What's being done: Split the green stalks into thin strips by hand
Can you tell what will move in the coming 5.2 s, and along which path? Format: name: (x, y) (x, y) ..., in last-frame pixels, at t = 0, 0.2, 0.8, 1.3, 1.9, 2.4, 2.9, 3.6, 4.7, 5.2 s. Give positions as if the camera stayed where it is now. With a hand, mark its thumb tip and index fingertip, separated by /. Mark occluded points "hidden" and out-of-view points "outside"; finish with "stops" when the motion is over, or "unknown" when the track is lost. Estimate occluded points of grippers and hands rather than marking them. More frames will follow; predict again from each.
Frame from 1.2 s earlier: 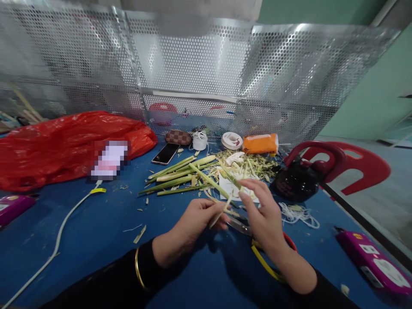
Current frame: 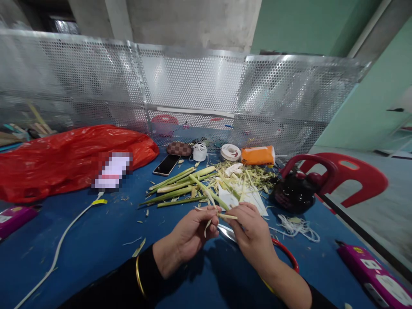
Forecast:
pale green split stalk piece: (219, 215) (218, 216) (219, 216) (221, 217) (223, 222) (220, 224) (222, 223) (217, 221) (221, 220) (219, 217)
left hand: (219, 216)/(218, 210) (220, 209)/(220, 211) (226, 218)/(223, 215) (227, 219)/(224, 216) (226, 222)/(227, 222) (227, 219)/(232, 219) (228, 218)/(234, 215) (226, 211)/(229, 214) (228, 216)/(232, 215) (225, 214)/(225, 213)
right hand: (229, 216)/(222, 222) (227, 217)/(222, 222) (227, 215)/(224, 221) (226, 216)/(224, 224) (234, 209)/(235, 212) (231, 219)/(225, 220) (228, 219)/(222, 221) (226, 224)/(217, 222) (232, 220)/(231, 224) (232, 224)/(229, 227)

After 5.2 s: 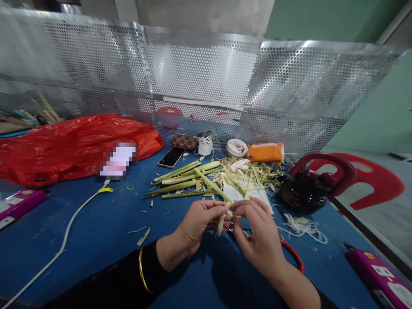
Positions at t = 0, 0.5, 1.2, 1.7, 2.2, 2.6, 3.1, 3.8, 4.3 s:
left hand: (231, 209)/(231, 208) (229, 207)/(227, 209) (233, 212)/(232, 212) (235, 217)/(233, 213) (226, 205)/(224, 203) (231, 210)/(229, 208) (233, 211)/(229, 208) (234, 218)/(229, 213) (235, 216)/(229, 214)
right hand: (237, 219)/(235, 222) (230, 224)/(218, 223) (230, 210)/(235, 221) (227, 211)/(232, 224) (229, 212)/(231, 212) (234, 215)/(225, 214) (229, 210)/(232, 215) (229, 215)/(234, 211) (230, 215)/(232, 208)

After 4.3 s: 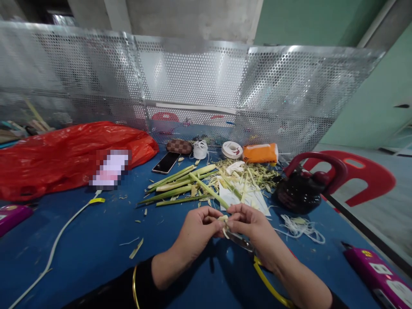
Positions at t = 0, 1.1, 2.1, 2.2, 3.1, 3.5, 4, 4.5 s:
pale green split stalk piece: (224, 222) (223, 221) (226, 232) (228, 234) (229, 236) (230, 236) (231, 240) (228, 238)
left hand: (231, 222)/(224, 219) (228, 221)/(226, 220) (223, 231)/(229, 236) (223, 233)/(229, 239) (237, 243)/(233, 249) (236, 240)/(230, 245) (234, 240)/(231, 247) (236, 237)/(229, 248)
right hand: (225, 221)/(228, 213) (223, 219)/(229, 213) (224, 222)/(230, 226) (225, 224)/(231, 227) (228, 215)/(232, 224) (224, 217)/(230, 225) (222, 220)/(228, 227) (223, 216)/(227, 223)

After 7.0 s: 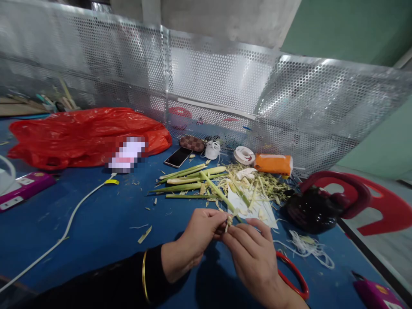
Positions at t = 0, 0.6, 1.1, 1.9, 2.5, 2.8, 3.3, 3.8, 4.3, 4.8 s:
pale green split stalk piece: (229, 221) (228, 221) (226, 220) (229, 219) (230, 219) (234, 226) (237, 230) (235, 229) (235, 234) (236, 244)
left hand: (234, 214)/(229, 228) (235, 213)/(232, 224) (236, 217)/(232, 214) (234, 217)/(231, 216) (233, 219)/(234, 217) (239, 223)/(235, 230) (239, 233)/(237, 235) (240, 216)/(236, 230) (247, 236)/(240, 247) (245, 244)/(235, 258)
right hand: (232, 238)/(219, 237) (232, 238)/(220, 241) (230, 238)/(219, 235) (237, 226)/(234, 234) (240, 218)/(237, 224) (237, 219)/(237, 226) (239, 219)/(240, 227) (241, 215)/(242, 225) (235, 220)/(231, 221) (237, 225)/(237, 234)

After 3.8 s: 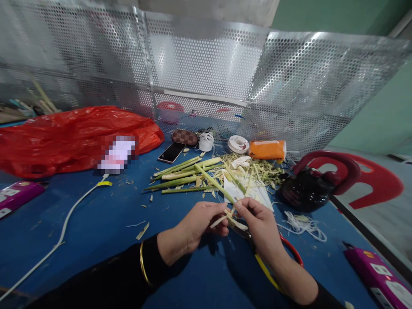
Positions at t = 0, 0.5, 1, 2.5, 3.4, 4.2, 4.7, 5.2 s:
pale green split stalk piece: (230, 216) (230, 221) (231, 230) (228, 210) (228, 209) (226, 209) stops
left hand: (233, 204)/(231, 217) (241, 222)/(235, 233) (240, 230)/(230, 243) (233, 204)/(230, 213) (232, 205)/(228, 212) (230, 208)/(228, 208) (231, 207)/(228, 199) (229, 207)/(227, 202)
right hand: (234, 203)/(237, 212) (229, 208)/(225, 209) (231, 213)/(232, 221) (235, 206)/(236, 215) (237, 200)/(236, 201) (237, 205)/(237, 200) (224, 215)/(226, 224) (226, 216)/(227, 226)

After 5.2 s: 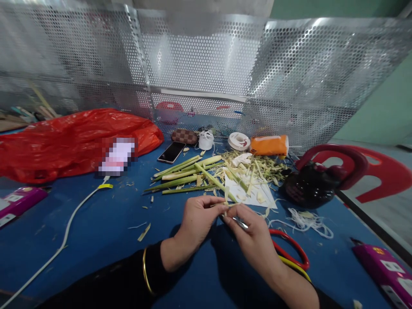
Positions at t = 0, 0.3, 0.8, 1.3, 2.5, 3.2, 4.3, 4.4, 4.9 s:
left hand: (230, 206)/(228, 201) (228, 207)/(226, 201) (223, 198)/(224, 195) (232, 207)/(225, 207) (236, 209)/(232, 203) (233, 209)/(229, 202) (232, 199)/(230, 201) (233, 201)/(232, 202) (238, 210)/(234, 210)
right hand: (228, 216)/(228, 226) (231, 218)/(232, 231) (235, 207)/(232, 201) (233, 212)/(231, 219) (234, 210)/(235, 212) (235, 212)/(235, 218) (239, 202)/(234, 205) (235, 205)/(232, 208) (239, 206)/(239, 216)

